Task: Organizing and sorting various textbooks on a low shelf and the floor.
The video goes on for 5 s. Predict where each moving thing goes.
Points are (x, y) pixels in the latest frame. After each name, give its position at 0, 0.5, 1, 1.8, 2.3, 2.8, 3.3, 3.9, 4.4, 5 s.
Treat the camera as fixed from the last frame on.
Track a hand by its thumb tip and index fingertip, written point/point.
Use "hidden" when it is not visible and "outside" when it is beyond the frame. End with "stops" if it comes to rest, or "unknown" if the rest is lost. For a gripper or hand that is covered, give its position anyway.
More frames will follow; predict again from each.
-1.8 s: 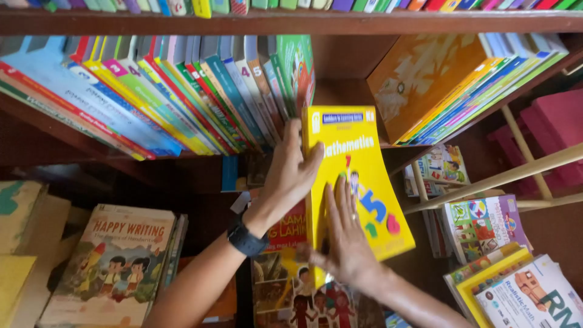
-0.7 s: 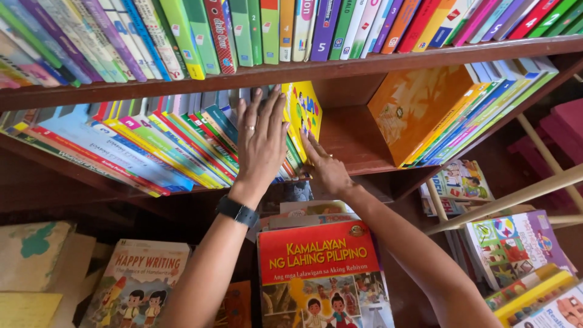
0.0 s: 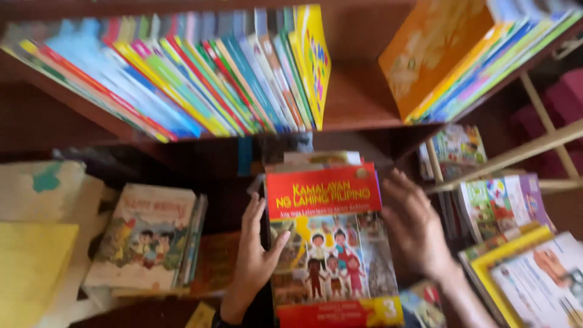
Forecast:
red Kamalayan textbook: (332, 251) (328, 249) (325, 247) (332, 247) (341, 240) (357, 121) (332, 60) (322, 83) stops
Bukal textbook: hidden hidden hidden hidden hidden (337, 236) (337, 236) (337, 236) (320, 245) (324, 232)
left hand: (286, 235)/(264, 201) (299, 247)/(268, 218) (298, 245)/(267, 216) (296, 231)/(282, 204) (311, 219)/(308, 189) (347, 121)/(324, 89) (330, 89)/(319, 57) (329, 140)/(327, 109) (295, 270)/(267, 242) (316, 259)/(285, 229)
right hand: (384, 215)/(385, 186) (346, 262)/(356, 223) (347, 256)/(371, 212) (352, 251)/(349, 220) (352, 264)/(355, 230) (313, 222)/(353, 159) (319, 123)/(333, 80) (349, 145)/(345, 111) (341, 276)/(346, 244) (352, 247)/(351, 222)

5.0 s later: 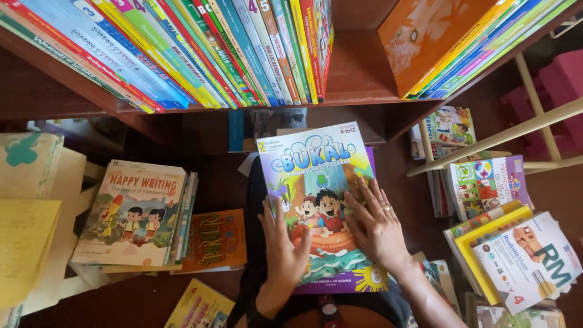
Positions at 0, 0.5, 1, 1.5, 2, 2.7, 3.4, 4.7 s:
Bukal textbook: (321, 202) (324, 207) (328, 205) (347, 191) (361, 38) outside (340, 26) (340, 26)
purple Kamalayan textbook: (337, 282) (337, 282) (337, 282) (337, 282) (337, 282) (337, 282) (337, 282) (326, 223)
left hand: (310, 231)/(279, 200) (270, 169)/(276, 159) (296, 195)/(290, 178) (312, 199)/(313, 184) (357, 78)/(346, 77) (328, 30)/outside (321, 169)/(309, 132) (309, 242)/(278, 206)
right hand: (346, 219)/(347, 194) (349, 220)/(348, 195) (349, 224)/(349, 198) (292, 289)/(317, 218) (338, 147)/(348, 100) (331, 87)/(333, 41) (355, 180)/(355, 148) (342, 245)/(349, 214)

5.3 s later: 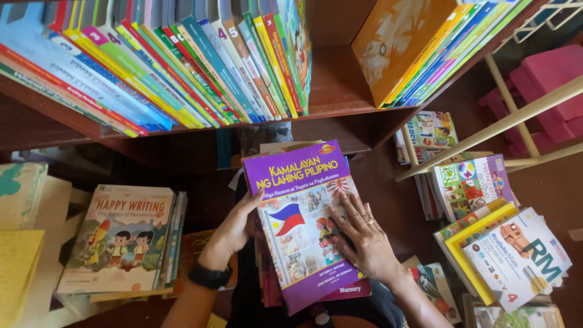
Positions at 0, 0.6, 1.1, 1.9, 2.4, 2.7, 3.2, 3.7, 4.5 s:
purple Kamalayan textbook: (308, 223) (314, 220) (336, 90) (316, 26) (317, 31) (312, 44) stops
pink Science Learning textbook: (346, 290) (346, 290) (346, 290) (346, 290) (346, 290) (346, 290) (307, 228) (301, 224) (302, 225)
left hand: (262, 193)/(274, 187) (289, 201)/(285, 186) (332, 134)/(317, 130) (307, 52)/(302, 4) (301, 49)/(303, 3) (309, 186)/(296, 153) (285, 246)/(254, 222) (280, 243)/(249, 220) (277, 239)/(249, 214)
right hand: (332, 240)/(329, 209) (324, 260)/(325, 221) (306, 191)/(326, 154) (314, 106)/(315, 63) (317, 110)/(318, 69) (325, 190)/(329, 156) (315, 262)/(328, 226) (310, 253)/(320, 219) (311, 253)/(322, 219)

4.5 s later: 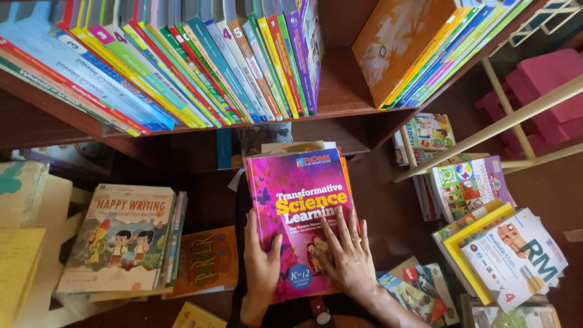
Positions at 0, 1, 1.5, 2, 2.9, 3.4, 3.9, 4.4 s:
pink Science Learning textbook: (305, 224) (303, 212) (339, 189) (337, 50) (320, 39) (319, 37) (320, 38) (318, 46)
bunch of orange and yellow textbooks: (405, 47) (405, 47) (405, 47) (405, 47) (405, 47) (405, 47) (411, 26) (412, 15)
left hand: (280, 238)/(252, 213) (272, 178)/(276, 177) (322, 175)/(304, 186) (342, 77)/(333, 70) (320, 39)/outside (316, 38)/outside (318, 35)/outside (400, 70)/(396, 28)
right hand: (313, 252)/(324, 218) (320, 235)/(322, 201) (287, 259)/(322, 197) (323, 132)/(333, 93) (316, 97)/(318, 62) (353, 99)/(370, 69) (404, 49)/(454, 35) (392, 48)/(434, 32)

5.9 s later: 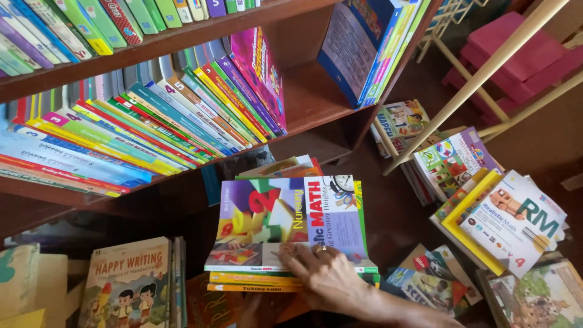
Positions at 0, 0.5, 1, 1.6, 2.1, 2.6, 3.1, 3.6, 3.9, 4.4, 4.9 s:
Realistic Math Nursery book: (290, 223) (286, 233) (277, 234) (309, 239) (292, 246) (294, 243) (294, 244) (295, 246) (296, 245) (293, 246) (298, 207)
green Kamalayan textbook: (293, 272) (292, 293) (357, 259) (330, 316) (317, 325) stops
bunch of orange and yellow textbooks: (282, 283) (283, 300) (259, 293) (252, 260) hidden hidden hidden hidden hidden hidden hidden
right hand: (303, 284)/(284, 245) (307, 261)/(288, 229) (316, 201)/(323, 181) (360, 269)/(364, 245) (321, 254)/(330, 211) (312, 255)/(318, 216) (312, 254)/(316, 215) (312, 254)/(317, 215) (313, 254)/(314, 216) (312, 255)/(310, 218) (306, 259)/(311, 209)

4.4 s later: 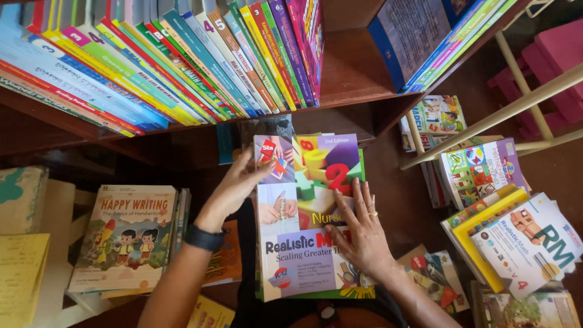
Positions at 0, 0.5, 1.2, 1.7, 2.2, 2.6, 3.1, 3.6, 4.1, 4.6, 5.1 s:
Realistic Math Nursery book: (310, 215) (331, 176) outside (329, 0) (316, 45) stops
green Kamalayan textbook: (323, 294) (323, 294) (323, 294) (323, 294) (323, 294) (315, 212) (306, 215) (308, 216) (310, 221) (297, 221) (343, 148)
left hand: (273, 169)/(274, 154) (312, 130)/(314, 121) (326, 10)/outside (318, 25)/(334, 3) (276, 173)/(282, 168) (279, 231)/(266, 209) (289, 244)/(269, 221) (290, 241)/(276, 217) (259, 196)/(251, 183) (271, 211)/(275, 202) (319, 217)/(309, 211)
right hand: (328, 228)/(335, 192) (327, 231)/(344, 182) (315, 85)/(325, 41) (316, 80)/(318, 44) (327, 126)/(326, 92) (337, 250)/(337, 211) (324, 246)/(323, 213) (310, 256)/(325, 215) (312, 258)/(325, 216) (310, 263)/(318, 219) (285, 269)/(319, 202)

